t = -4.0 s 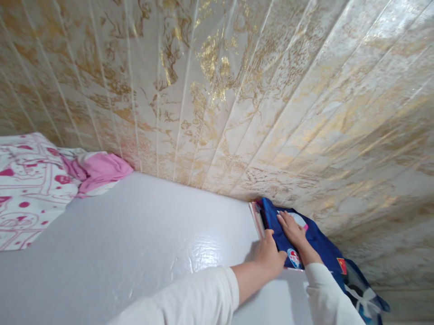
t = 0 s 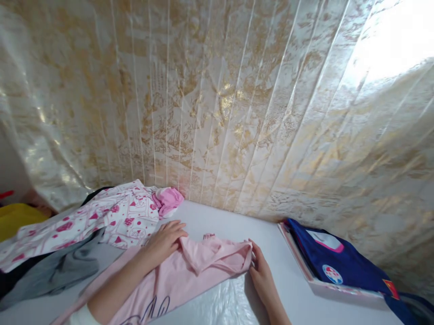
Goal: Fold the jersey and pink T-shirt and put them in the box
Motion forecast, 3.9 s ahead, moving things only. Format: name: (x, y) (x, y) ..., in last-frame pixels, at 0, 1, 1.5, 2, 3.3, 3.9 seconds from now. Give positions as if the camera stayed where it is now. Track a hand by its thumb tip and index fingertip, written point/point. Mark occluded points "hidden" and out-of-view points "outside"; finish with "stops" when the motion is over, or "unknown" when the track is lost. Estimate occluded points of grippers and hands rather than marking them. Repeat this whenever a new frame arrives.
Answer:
pink T-shirt with bunny print: (166, 280) (225, 223) (207, 265) (214, 275) (213, 275) (211, 279)
left hand: (174, 243)/(187, 238) (147, 138)/(147, 153) (145, 125)/(139, 139) (192, 245)/(201, 229) (138, 297)/(157, 272) outside
right hand: (249, 265)/(248, 242) (322, 186)/(319, 186) (366, 169)/(358, 164) (244, 247)/(241, 232) (250, 319)/(247, 287) outside

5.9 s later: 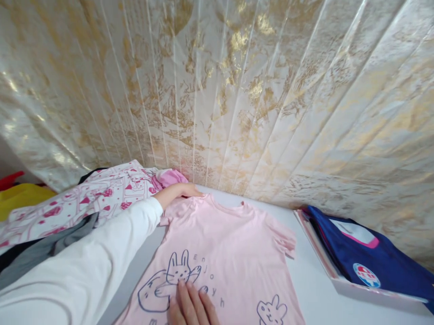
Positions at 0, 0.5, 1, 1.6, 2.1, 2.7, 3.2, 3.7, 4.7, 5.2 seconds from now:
pink T-shirt with bunny print: (220, 271) (219, 272) (216, 267) (217, 259) (215, 257) (220, 275) (220, 279) (218, 273) (219, 263) (220, 260)
left hand: (203, 195)/(202, 193) (200, 195)/(199, 193) (202, 192)/(200, 189) (201, 191)/(200, 190) (202, 189)/(204, 188) (211, 233)/(214, 215) (204, 267)/(210, 239) (214, 312)/(225, 275) unknown

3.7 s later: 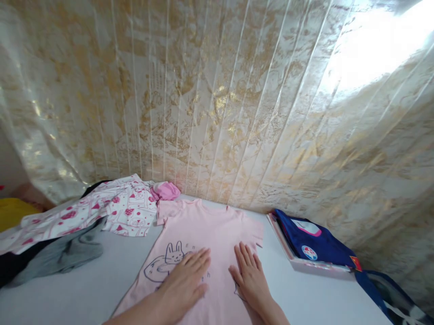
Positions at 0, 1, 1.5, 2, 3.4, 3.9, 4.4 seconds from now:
pink T-shirt with bunny print: (207, 262) (208, 260) (208, 260) (210, 253) (207, 256) (213, 270) (209, 267)

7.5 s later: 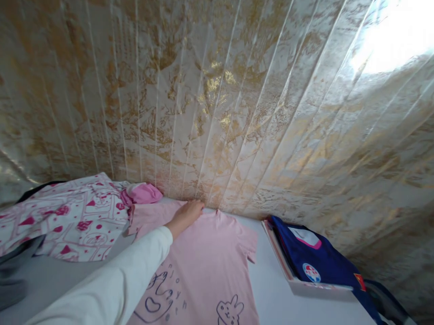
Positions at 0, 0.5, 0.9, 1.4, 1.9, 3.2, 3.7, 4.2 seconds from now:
pink T-shirt with bunny print: (195, 280) (195, 280) (200, 278) (205, 278) (196, 291) (194, 313) (196, 296) (192, 290)
left hand: (206, 212)/(205, 206) (205, 211)/(204, 206) (209, 211)/(208, 206) (189, 245)/(192, 229) outside outside (158, 245)/(169, 234) (143, 239)/(155, 234)

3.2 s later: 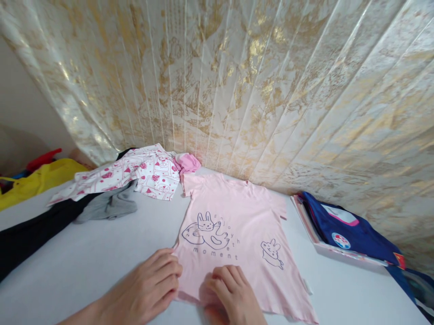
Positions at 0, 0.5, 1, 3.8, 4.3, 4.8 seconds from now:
pink T-shirt with bunny print: (236, 237) (235, 231) (232, 226) (226, 234) (223, 233) (222, 222)
left hand: (173, 281)/(177, 293) (203, 197)/(209, 192) (193, 191)/(200, 190) unknown
right hand: (209, 305)/(208, 292) (198, 273)/(194, 280) (215, 258)/(203, 249) (222, 177)/(224, 175) (227, 172)/(226, 173) (226, 183)/(225, 180)

